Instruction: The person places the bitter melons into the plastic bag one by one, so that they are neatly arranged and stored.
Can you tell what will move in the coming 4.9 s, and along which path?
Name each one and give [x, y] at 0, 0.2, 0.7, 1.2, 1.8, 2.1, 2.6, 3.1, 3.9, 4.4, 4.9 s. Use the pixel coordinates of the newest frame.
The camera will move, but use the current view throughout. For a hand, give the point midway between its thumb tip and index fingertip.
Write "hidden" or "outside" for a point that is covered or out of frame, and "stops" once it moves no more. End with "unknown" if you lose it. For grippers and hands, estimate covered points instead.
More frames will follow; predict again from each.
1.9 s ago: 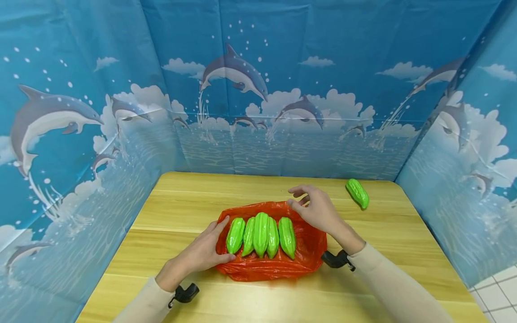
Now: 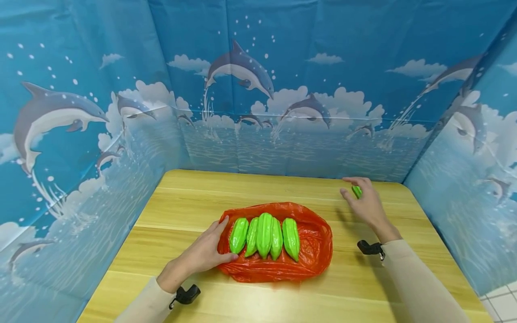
right hand: [349, 184] [356, 184] [368, 187] [372, 191] [373, 191] [375, 192] [374, 193] [374, 193] [369, 190] [366, 190] [361, 188]

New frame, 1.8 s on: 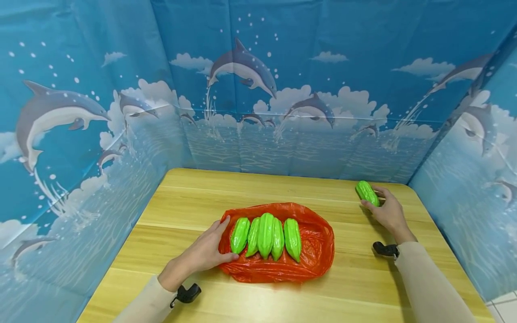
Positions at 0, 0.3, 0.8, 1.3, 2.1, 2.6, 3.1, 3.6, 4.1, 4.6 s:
green bitter melon: [368, 195] [367, 195] [366, 195] [365, 195] [362, 197] [359, 196] [356, 196] [355, 196] [353, 198] [349, 200]
right hand: [377, 192] [379, 193] [378, 195] [378, 194] [373, 191] [369, 191] [365, 189] [363, 190] [361, 189] [355, 188]

